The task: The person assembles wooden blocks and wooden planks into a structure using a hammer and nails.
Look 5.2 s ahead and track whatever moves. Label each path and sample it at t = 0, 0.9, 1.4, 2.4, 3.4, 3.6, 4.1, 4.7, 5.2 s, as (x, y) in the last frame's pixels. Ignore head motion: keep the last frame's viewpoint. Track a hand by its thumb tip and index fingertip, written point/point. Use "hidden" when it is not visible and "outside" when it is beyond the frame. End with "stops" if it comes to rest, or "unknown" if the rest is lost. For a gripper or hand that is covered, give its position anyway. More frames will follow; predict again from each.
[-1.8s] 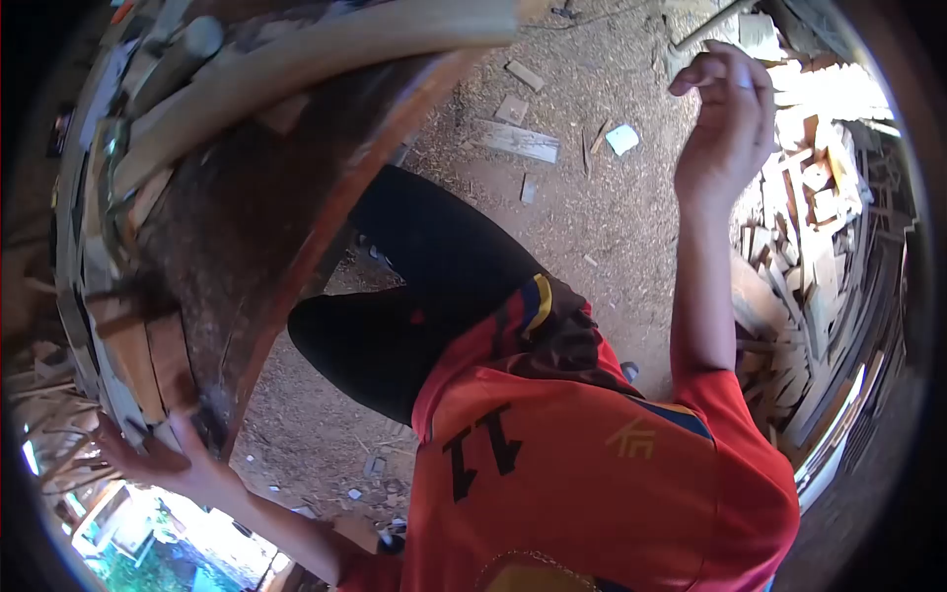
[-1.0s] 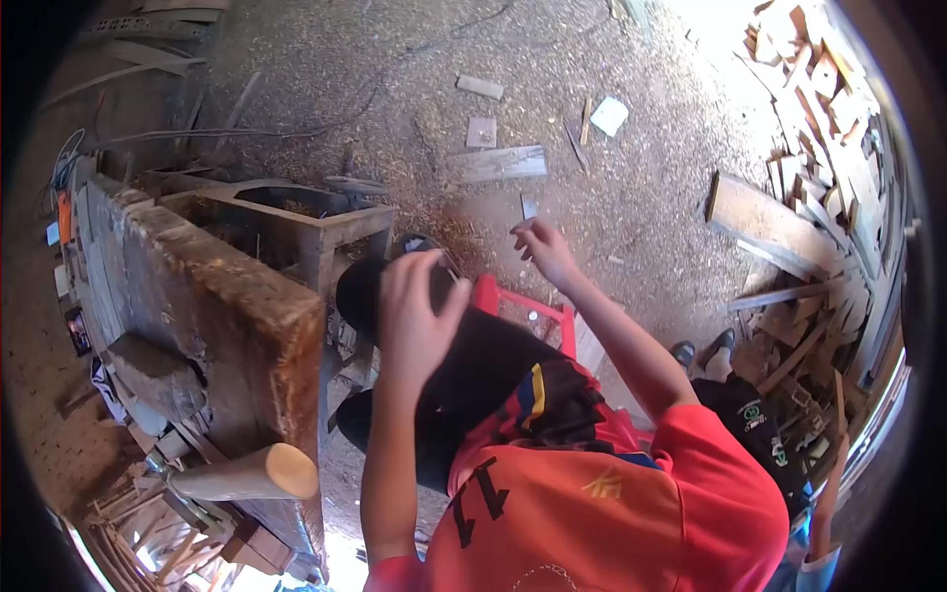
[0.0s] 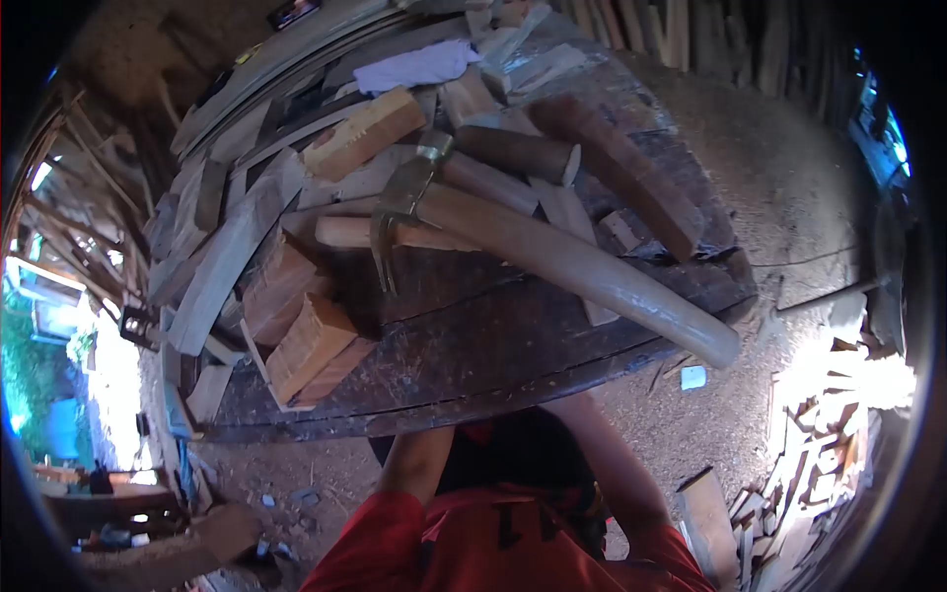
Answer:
nailed wooden block assembly: (300, 318) (300, 318) (300, 318) (250, 165) (278, 206) (283, 203) (262, 162) (267, 137) (255, 137)
left hand: (478, 336)/(463, 328) (454, 419)/(451, 394) (236, 543)/(224, 516) (78, 289)/(141, 231) (98, 225)/(159, 162) (102, 226)/(174, 180) (90, 244)/(166, 200) (91, 238)/(169, 199) (87, 237)/(168, 207)
right hand: (516, 370)/(517, 347) (443, 434)/(433, 404) (276, 438)/(203, 375) (105, 256)/(142, 223) (172, 228)/(120, 227) (159, 238)/(105, 220) (137, 258)/(94, 214) (131, 249)/(104, 200) (101, 235)/(136, 190)

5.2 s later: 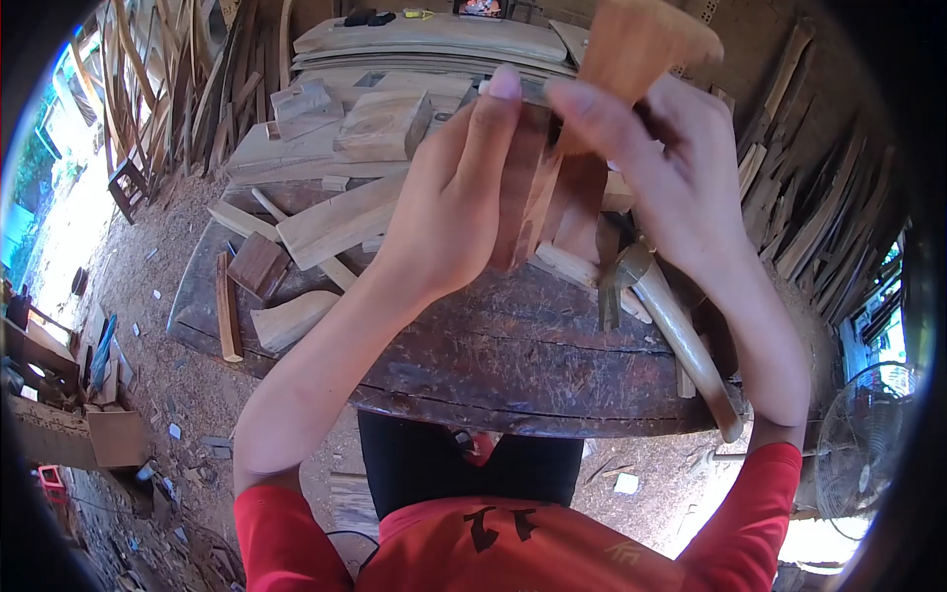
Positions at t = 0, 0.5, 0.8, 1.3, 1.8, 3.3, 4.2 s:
nailed wooden block assembly: (562, 141) (545, 140) (540, 120) (563, 132) (537, 137) (492, 121) (478, 142)
left hand: (491, 67)/(531, 138) (477, 63)/(516, 121) (485, 61)/(501, 116) (521, 83)/(494, 134) (480, 62)/(504, 121) (373, 61)/(477, 43) (499, 107)/(508, 102)
right hand: (565, 113)/(579, 115) (572, 37)/(556, 120) (572, 63)/(569, 126) (589, 113)/(583, 135) (576, 71)/(558, 110) (551, 127)/(596, 136) (540, 145)/(563, 153)

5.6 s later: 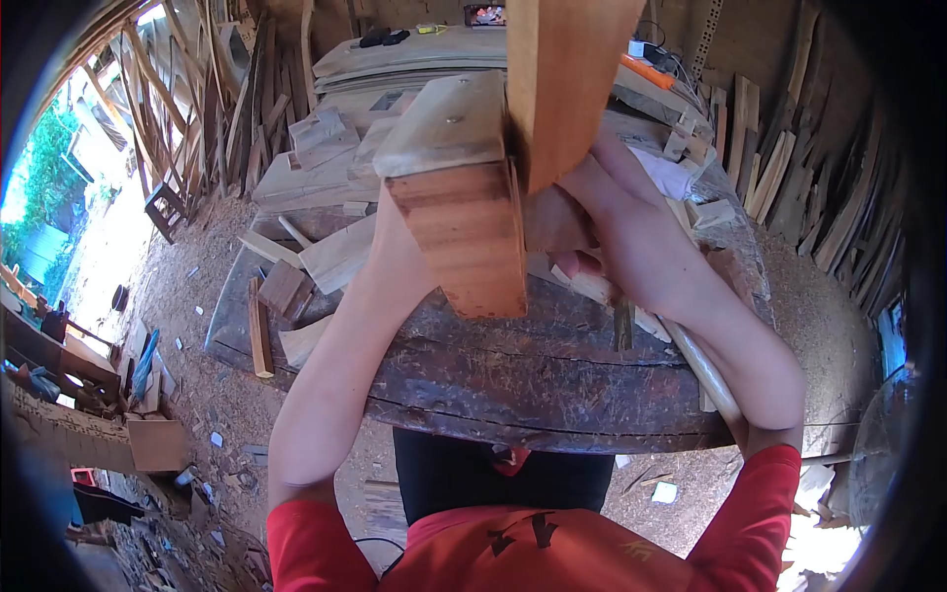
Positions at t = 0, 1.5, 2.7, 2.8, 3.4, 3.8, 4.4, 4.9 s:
nailed wooden block assembly: (496, 170) (446, 171) (447, 156) (443, 158) (462, 158) (459, 153) (455, 152) (449, 162)
left hand: (494, 161)/(484, 121) (473, 114)/(483, 116) (471, 122)/(488, 163) (464, 119)/(484, 164) (482, 154)/(488, 147) (452, 124)/(480, 118) (363, 104)/(471, 126) (361, 118)/(452, 129)
right hand: (541, 120)/(532, 159) (507, 176)/(549, 130) (547, 199)/(555, 126) (546, 202)/(551, 128) (564, 220)/(573, 133) (525, 220)/(550, 175) (505, 165)/(484, 220) (490, 186)/(502, 219)

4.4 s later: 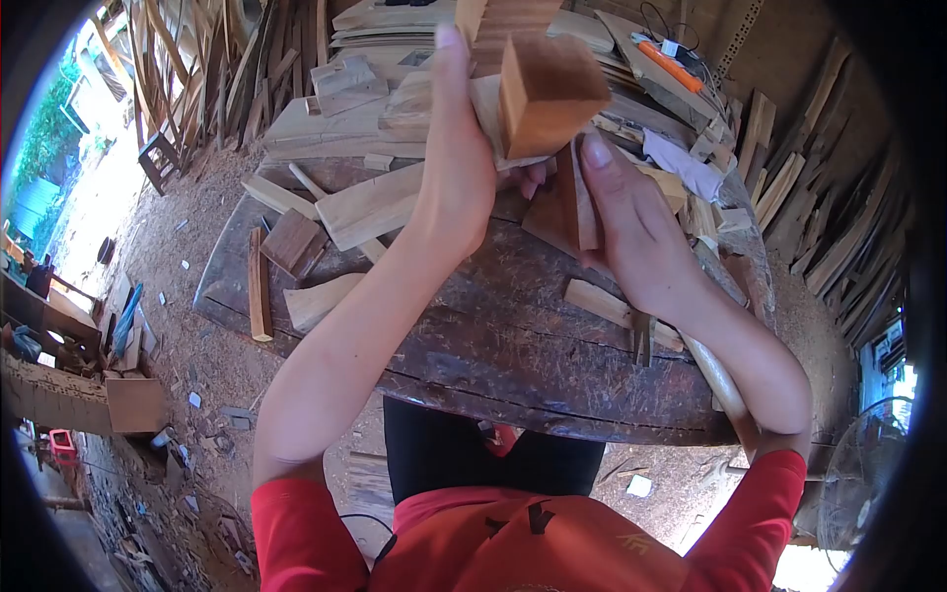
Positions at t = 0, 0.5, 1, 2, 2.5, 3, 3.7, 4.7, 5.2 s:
nailed wooden block assembly: (536, 111) (524, 120) (504, 119) (494, 100) (520, 114) (659, 80) (666, 72) (621, 199) (587, 159)
left hand: (441, 38)/(548, 89) (433, 54)/(522, 88) (485, 102)/(533, 104) (464, 88)/(516, 92) (474, 80)/(502, 66) (522, 32)/(591, 56) (652, 254)/(667, 190) (644, 238)/(593, 90) (599, 132)/(516, 78)
right hand: (598, 135)/(549, 188) (577, 153)/(565, 191) (553, 183)/(582, 152) (570, 166)/(604, 99) (616, 158)/(487, 238) (694, 143)/(647, 148) (764, 111)/(761, 89) (609, 97)/(649, 123) (565, 251)/(640, 166)

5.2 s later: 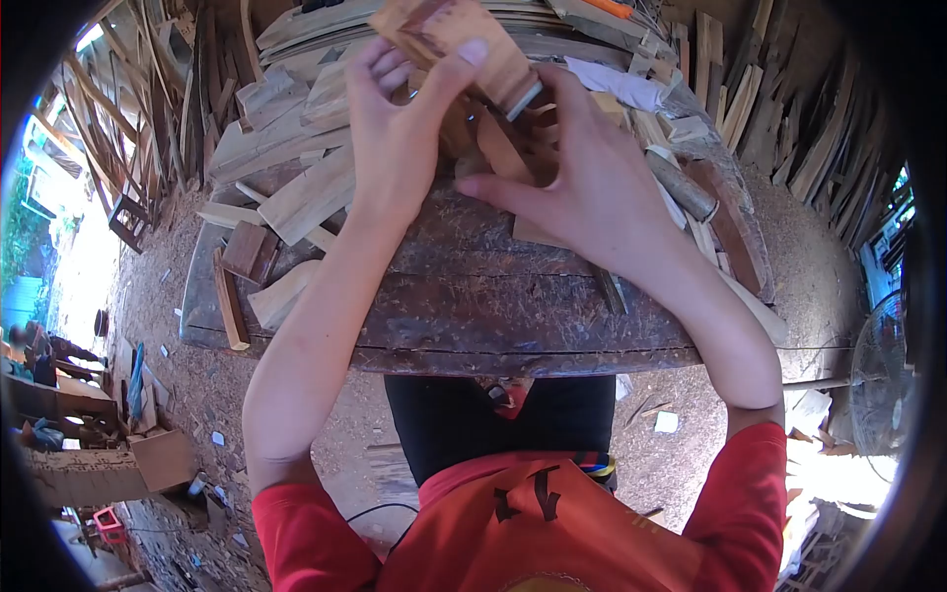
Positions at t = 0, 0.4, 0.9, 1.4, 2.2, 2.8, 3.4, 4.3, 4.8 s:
nailed wooden block assembly: (481, 89) (505, 89) (517, 96) (529, 79) (481, 46) (459, 72) (468, 85) (458, 100) (456, 108)
left hand: (476, 57)/(402, 39) (484, 50)/(418, 30) (485, 54)/(438, 42) (440, 30)/(497, 64) (421, 21)/(477, 26) (387, 24)/(468, 29) (400, 26)/(422, 1) (336, 17)/(455, 17) (308, 56)/(426, 8)
right hand: (481, 182)/(543, 81) (506, 166)/(565, 67) (533, 159)/(575, 72) (617, 96)/(573, 21) (510, 61)/outside (561, 112)/(464, 49) (522, 156)/(530, 48) (613, 6)/outside (558, 92)/(597, 64)

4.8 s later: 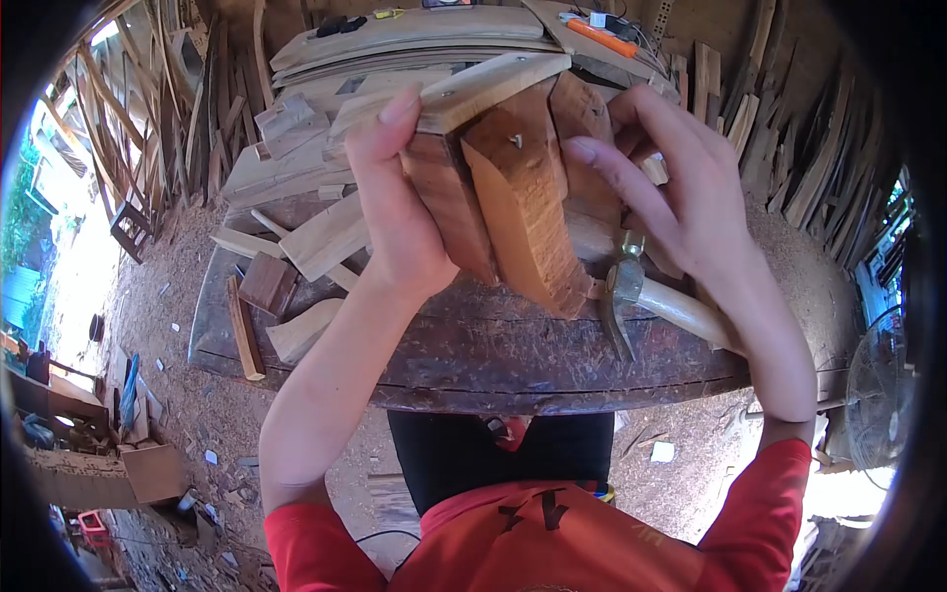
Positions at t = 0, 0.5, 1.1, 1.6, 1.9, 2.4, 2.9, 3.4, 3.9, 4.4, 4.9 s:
nailed wooden block assembly: (503, 178) (519, 181) (572, 224) (501, 340) (482, 341) (469, 345) (468, 337) (467, 337) (494, 338) (581, 340) (581, 345)
claw hammer with wooden handle: (678, 306) (678, 306) (678, 306) (678, 306) (668, 300) (675, 292) (688, 313) (740, 287) (736, 289) (830, 350) (835, 348)
left hand: (358, 105)/(472, 68) (374, 108)/(481, 77) (494, 199)/(469, 145) (459, 337)/(423, 296) (447, 329)/(416, 296) (414, 320)/(353, 282) (497, 396)/(467, 361) (502, 393)/(474, 359) (512, 400)/(491, 366) (576, 392)/(568, 353) (577, 398)/(574, 357)
right hand: (586, 158)/(620, 131) (574, 187)/(600, 155) (585, 240)/(605, 154) (563, 354)/(569, 244) (663, 321)/(670, 271) (663, 297)/(665, 261) (652, 341)/(651, 301) (715, 331)/(708, 277) (722, 313)/(710, 271) (839, 356)/(825, 296) (834, 363)/(819, 312)

